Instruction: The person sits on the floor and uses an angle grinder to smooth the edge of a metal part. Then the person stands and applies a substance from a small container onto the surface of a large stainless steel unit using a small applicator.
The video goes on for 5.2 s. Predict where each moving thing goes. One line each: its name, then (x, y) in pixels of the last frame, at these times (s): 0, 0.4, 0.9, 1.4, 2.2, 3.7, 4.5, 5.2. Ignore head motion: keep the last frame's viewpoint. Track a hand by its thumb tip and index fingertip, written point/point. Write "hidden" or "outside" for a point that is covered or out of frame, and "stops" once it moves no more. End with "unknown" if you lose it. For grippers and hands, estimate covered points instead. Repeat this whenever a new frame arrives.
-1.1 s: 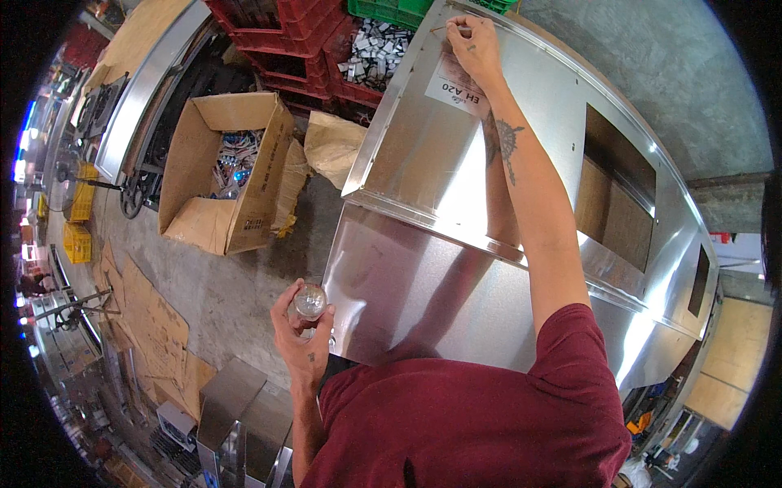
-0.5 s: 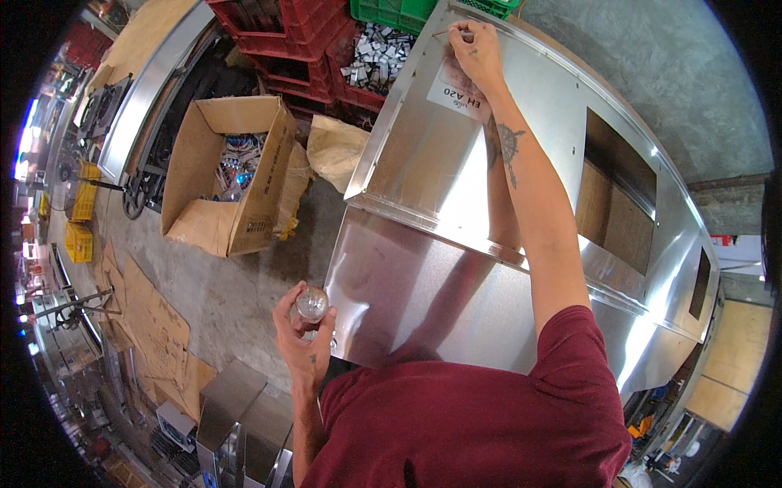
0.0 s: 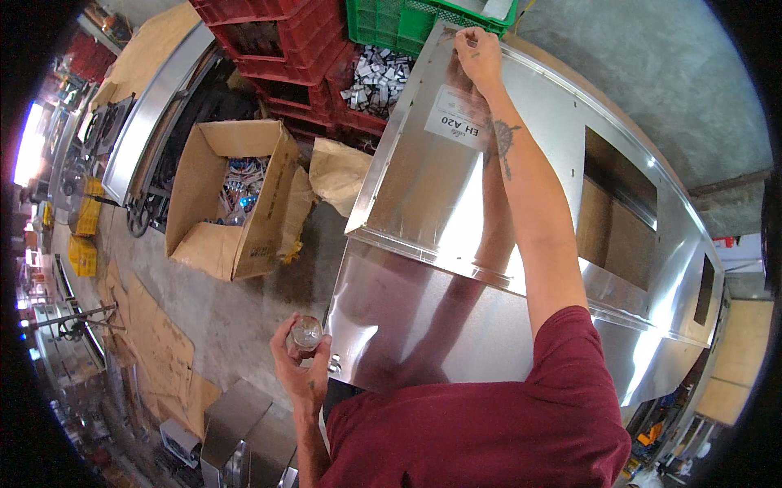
thin applicator stick: (451, 39) (448, 39) (448, 39) (448, 39) (462, 26) (449, 17) (455, 20) (453, 23)
right hand: (455, 36)/(456, 36) (452, 38)/(455, 36) (452, 38)/(454, 36) (451, 39)/(454, 37) (465, 26)/(469, 24) (454, 16)/(455, 12) (459, 18)/(460, 16) (460, 21)/(462, 20)

